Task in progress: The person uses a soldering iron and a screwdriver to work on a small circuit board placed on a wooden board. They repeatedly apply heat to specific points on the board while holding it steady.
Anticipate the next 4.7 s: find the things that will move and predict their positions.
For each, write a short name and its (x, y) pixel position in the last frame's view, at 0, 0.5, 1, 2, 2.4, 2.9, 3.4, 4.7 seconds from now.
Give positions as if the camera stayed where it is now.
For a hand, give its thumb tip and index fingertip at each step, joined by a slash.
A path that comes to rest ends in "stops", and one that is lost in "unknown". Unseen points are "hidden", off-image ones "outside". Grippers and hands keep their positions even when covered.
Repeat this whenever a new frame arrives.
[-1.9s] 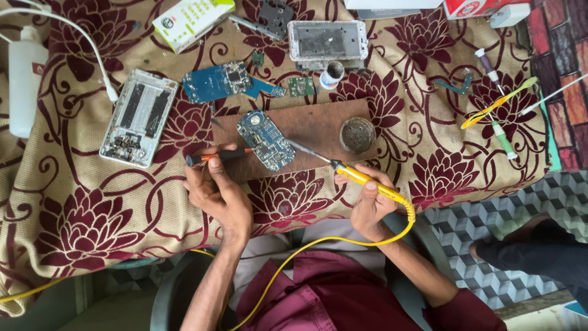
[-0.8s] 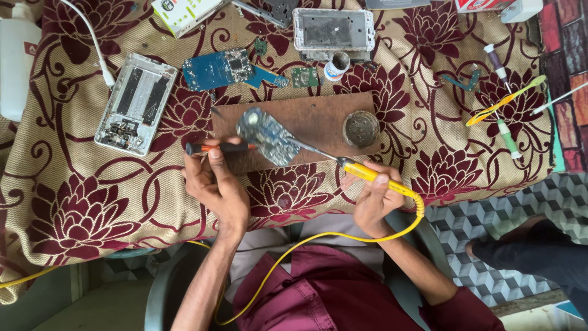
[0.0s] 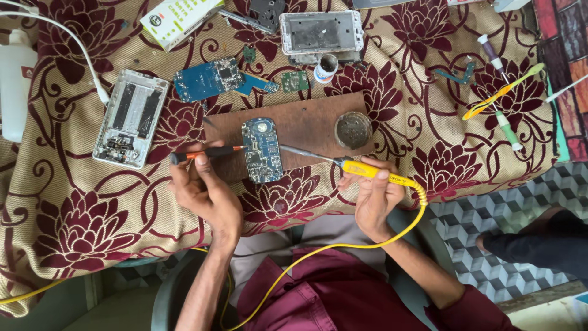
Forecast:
yellow soldering iron: (355, 167) (343, 193) (351, 185) (353, 181) (351, 186) (348, 185) (350, 182) (349, 187)
black and orange screwdriver: (208, 154) (208, 169) (212, 169) (226, 173) (225, 174) (230, 175) stops
left hand: (200, 155)/(199, 146) (197, 175)/(190, 164) (204, 173)/(202, 165) (225, 176)/(228, 176) (224, 178)/(225, 178) (228, 178)/(227, 180) (229, 177)/(227, 179) (231, 176)/(230, 187)
right hand: (384, 173)/(364, 159) (361, 202)/(355, 185) (367, 197)/(364, 179) (371, 185)/(363, 175) (367, 191)/(361, 181) (364, 191)/(360, 183) (367, 185)/(362, 179) (366, 194)/(362, 184)

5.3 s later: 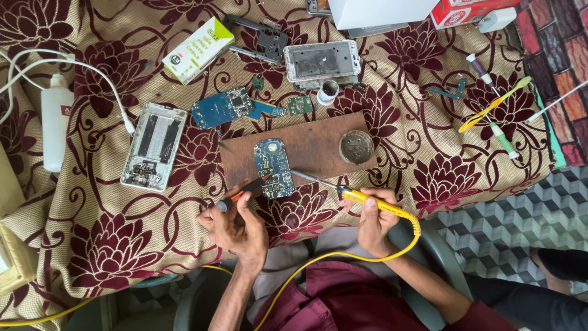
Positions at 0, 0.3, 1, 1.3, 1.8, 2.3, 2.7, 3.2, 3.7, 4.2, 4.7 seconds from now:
right hand: (369, 200)/(364, 192) (373, 197)/(367, 189) (370, 195)/(364, 187) (371, 194)/(365, 188) stops

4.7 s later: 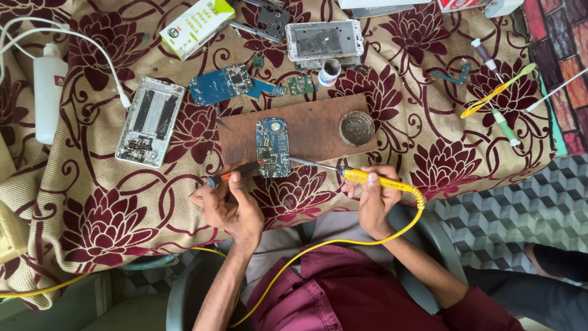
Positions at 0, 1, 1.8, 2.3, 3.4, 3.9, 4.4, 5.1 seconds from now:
yellow soldering iron: (356, 176) (429, 152) (413, 150) (410, 151) (364, 172) (368, 171) (365, 168) (362, 169)
left hand: (234, 172)/(232, 174) (234, 172)/(231, 172) (232, 172)/(231, 174) (232, 170)/(230, 171) (219, 177)/(214, 171) (226, 177)/(222, 179) (230, 165)/(227, 163) (230, 168)/(219, 164)
right hand: (373, 176)/(367, 171) (452, 151)/(448, 150) (431, 149)/(425, 151) (430, 147)/(421, 153) (388, 170)/(373, 166) (392, 167)/(376, 164) (387, 167)/(372, 163) (385, 166)/(372, 163)

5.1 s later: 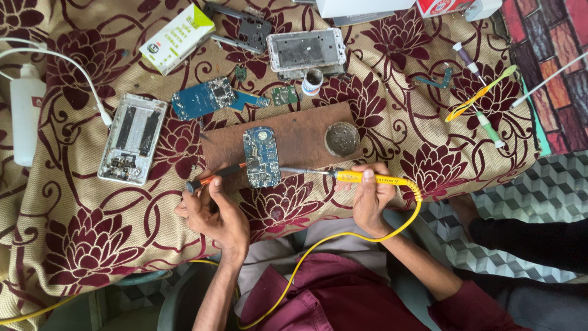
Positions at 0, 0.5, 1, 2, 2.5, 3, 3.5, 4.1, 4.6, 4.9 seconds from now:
yellow soldering iron: (348, 176) (346, 174) (346, 176) (351, 172) (350, 174) (344, 174) (328, 177) (315, 187) (306, 185) (308, 180)
left hand: (215, 180)/(204, 177) (215, 177)/(214, 177) (218, 177)/(214, 177) (219, 178)/(216, 178) (218, 177)/(217, 179) (219, 177)/(218, 178) (221, 179)/(219, 180) (221, 178)/(218, 177) (221, 179)/(218, 179) (219, 179)/(210, 176)
right hand: (370, 172)/(357, 170) (367, 173)/(356, 169) (365, 173)/(354, 170) (373, 170)/(358, 166) (371, 171)/(357, 167) (363, 169)/(351, 168) (340, 171)/(336, 170) (309, 175)/(324, 191) (296, 179)/(303, 181) (297, 168)/(313, 183)

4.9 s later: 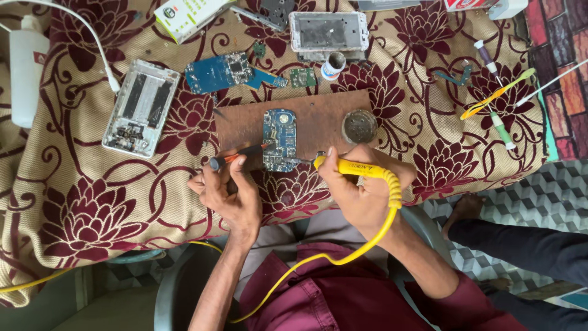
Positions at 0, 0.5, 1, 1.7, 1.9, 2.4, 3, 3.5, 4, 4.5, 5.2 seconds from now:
yellow soldering iron: (337, 165) (340, 157) (347, 162) (345, 167) (348, 161) (375, 162) (386, 160) (369, 163) (365, 164) (365, 165) (368, 169)
black and orange screwdriver: (238, 154) (237, 154) (239, 155) (235, 157) (234, 156) (235, 158) (229, 154) stops
left hand: (235, 160)/(226, 156) (237, 159)/(235, 157) (237, 159)/(235, 156) (233, 159)/(231, 158) (232, 160)/(227, 155) (236, 159)/(226, 160) (226, 155)/(220, 152) (227, 160)/(222, 155) (223, 159)/(217, 153) stops
right hand: (326, 153)/(342, 169) (341, 151)/(347, 159) (353, 154)/(357, 167) (351, 162)/(355, 169) (355, 156)/(359, 164) (395, 150)/(391, 168) (417, 167)/(393, 156) (389, 169)/(381, 159) (385, 169)/(377, 163) (383, 168)/(376, 161) (390, 170)/(376, 164)

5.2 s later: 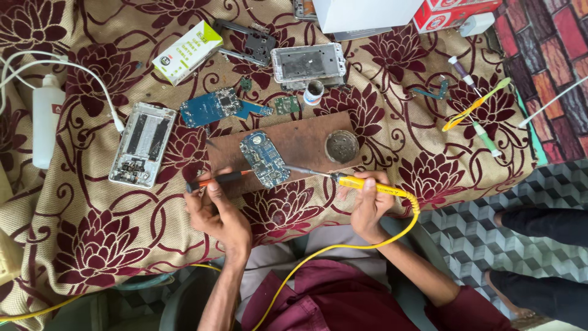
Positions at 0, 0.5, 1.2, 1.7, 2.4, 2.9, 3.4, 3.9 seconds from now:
left hand: (210, 183)/(209, 175) (219, 184)/(218, 178) (221, 185)/(218, 181) (222, 186)/(208, 177) (222, 181)/(221, 177) (221, 182)/(219, 176) (221, 182)/(216, 175) (224, 180)/(222, 175)

